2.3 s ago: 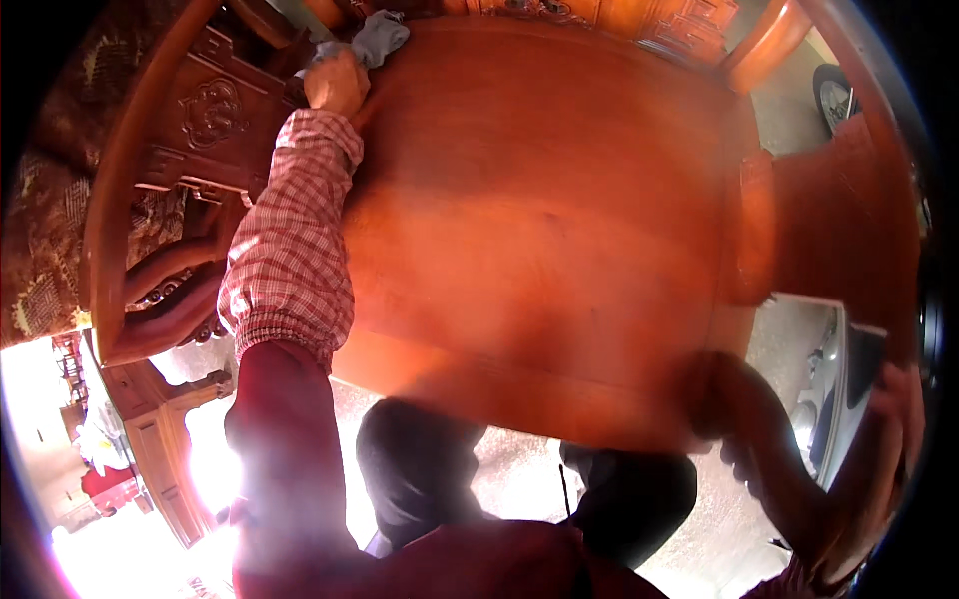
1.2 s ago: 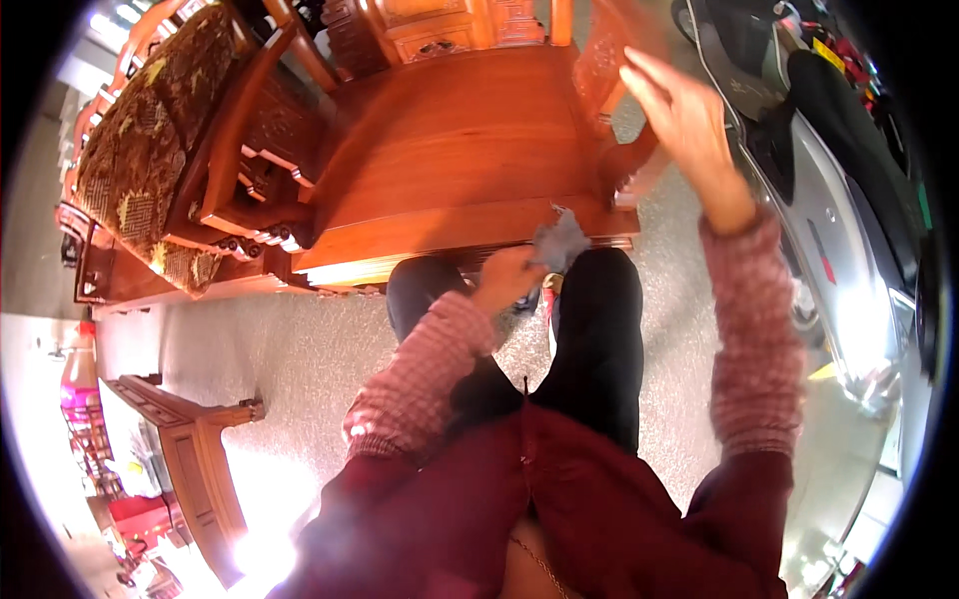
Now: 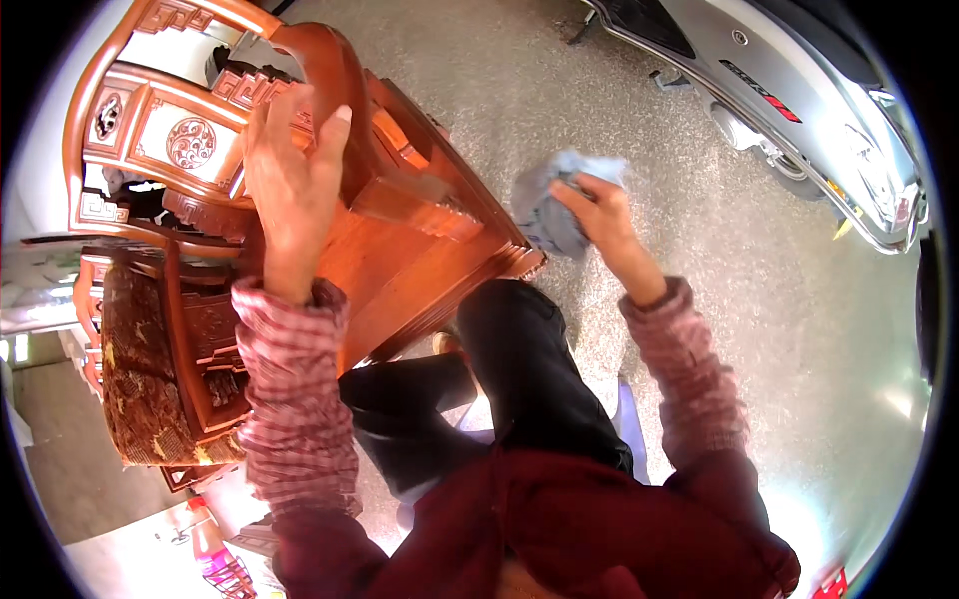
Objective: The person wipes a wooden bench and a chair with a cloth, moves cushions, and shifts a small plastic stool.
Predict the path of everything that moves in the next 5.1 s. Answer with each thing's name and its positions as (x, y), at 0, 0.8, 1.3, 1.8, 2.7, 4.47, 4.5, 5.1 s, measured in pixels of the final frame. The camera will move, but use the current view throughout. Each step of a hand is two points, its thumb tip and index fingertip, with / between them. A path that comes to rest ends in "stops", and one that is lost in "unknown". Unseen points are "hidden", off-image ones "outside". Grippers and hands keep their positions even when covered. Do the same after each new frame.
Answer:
grey-blue cloth: (563, 202) (490, 161) (650, 323) (505, 210) (487, 219) (399, 74) (399, 75) (494, 125)
left hand: (350, 114)/(314, 94) (361, 104)/(349, 90) (358, 103)/(341, 83) (358, 101)/(339, 80) (361, 102)/(346, 86) (362, 119)/(357, 91) (359, 119)/(355, 91) (360, 128)/(368, 103)
right hand: (558, 193)/(561, 198) (470, 175)/(468, 167) (650, 301)/(643, 292) (522, 234)/(525, 215) (486, 220)/(481, 201) (386, 90)/(378, 87) (390, 95)/(382, 93) (488, 100)/(481, 87)

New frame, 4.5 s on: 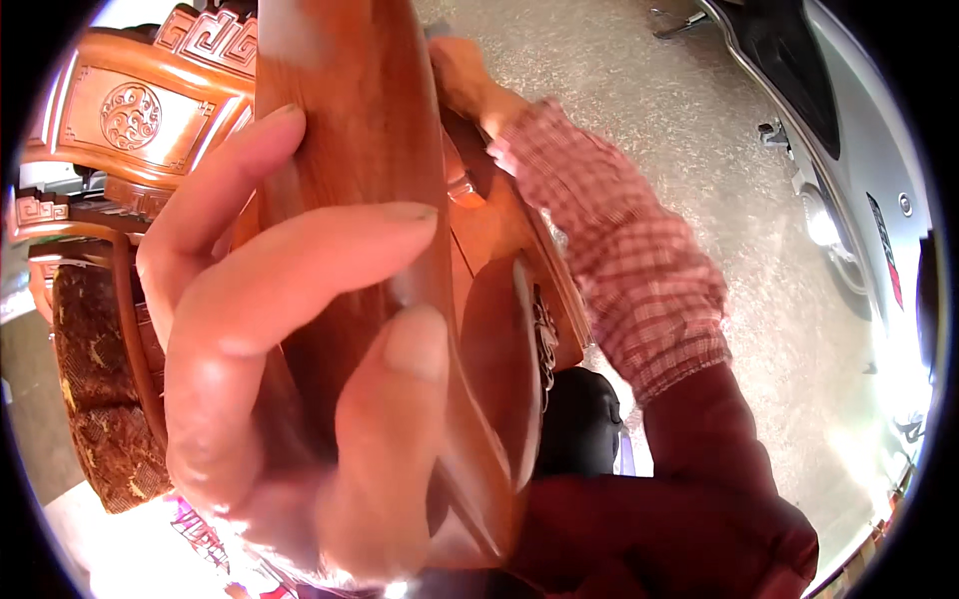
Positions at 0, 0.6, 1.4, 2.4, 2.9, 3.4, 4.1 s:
grey-blue cloth: (437, 30) (587, 157) (565, 265) (626, 473) (249, 539) (312, 506) (238, 539)
left hand: (407, 335)/(386, 188) (406, 346)/(432, 242) (403, 275)/(383, 219) (395, 463)/(393, 456) (402, 488)/(398, 487) (366, 488)/(363, 480) (326, 507)/(274, 486)
right hand: (418, 59)/(406, 52) (589, 117)/(578, 90) (575, 271)/(567, 248) (652, 480)/(662, 465) outside/(226, 563) (153, 511)/(162, 456) outside/(115, 579)

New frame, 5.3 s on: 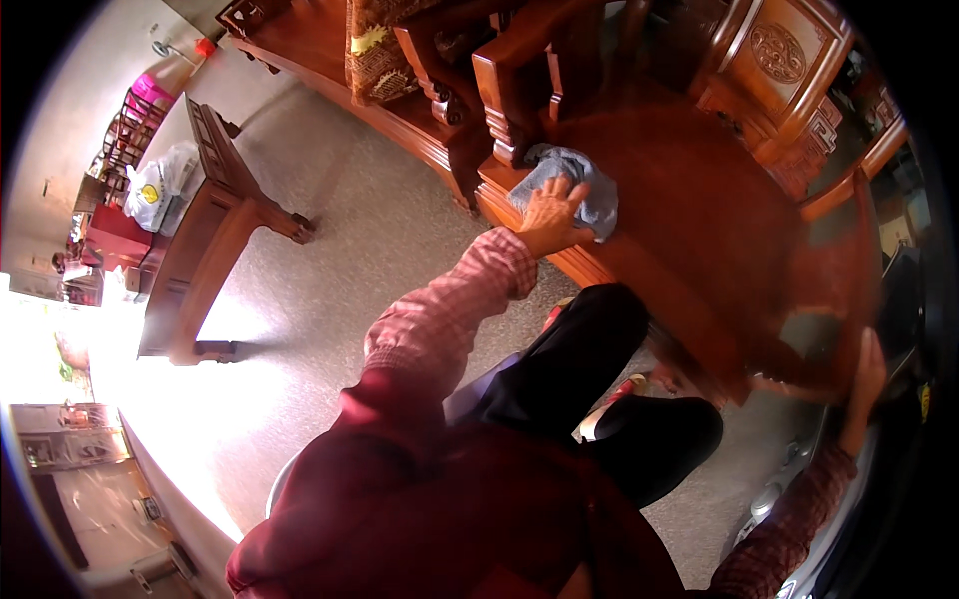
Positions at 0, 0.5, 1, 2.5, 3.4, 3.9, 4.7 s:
grey-blue cloth: (569, 189) (549, 197) (400, 118) (435, 156) (481, 162) (601, 244) (587, 187)
left hand: (590, 233)/(587, 190) (556, 240)/(560, 232) (410, 118)/(405, 110) (463, 178)/(461, 163) (492, 176)/(493, 161) (597, 246)/(603, 227) (607, 222)/(598, 172)
right hand: (868, 336)/(871, 330) (866, 311)/(872, 313) (868, 317)/(875, 317) (868, 321)/(872, 318) (867, 316)/(875, 316) (866, 313)/(873, 314) (863, 321)/(871, 320)

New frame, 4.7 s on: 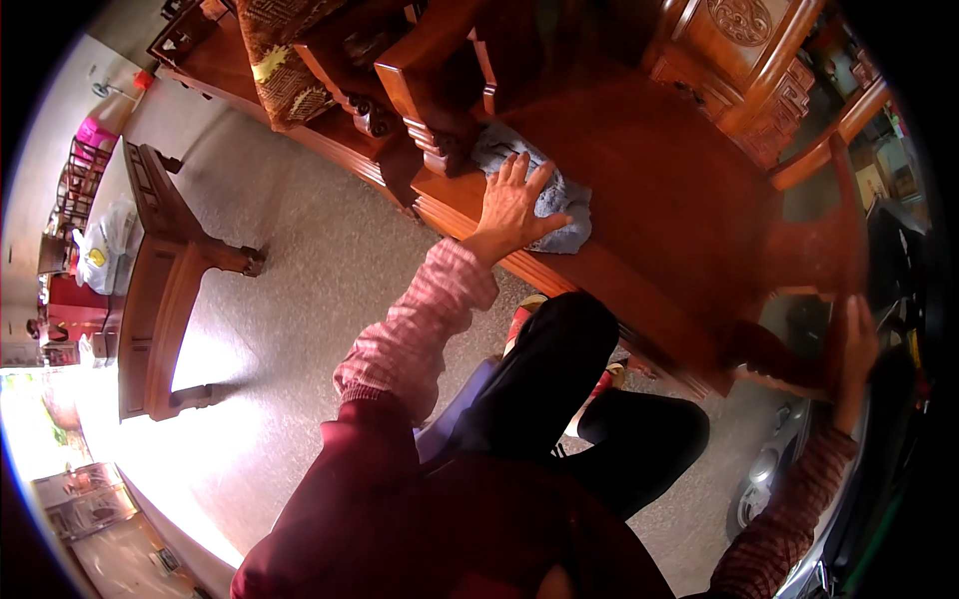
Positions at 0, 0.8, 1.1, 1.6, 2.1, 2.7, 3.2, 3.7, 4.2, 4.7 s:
grey-blue cloth: (536, 187) (489, 121) (493, 121) (527, 160) (574, 218) (549, 150) (700, 267) (693, 292) stops
left hand: (563, 222)/(548, 168) (513, 137)/(517, 125) (498, 127)/(497, 112) (547, 195)/(561, 170) (567, 267)/(582, 248) (555, 172)/(565, 148) (686, 307)/(708, 295) (488, 319)/(488, 294) (390, 470)/(375, 441) (388, 466)/(375, 437)

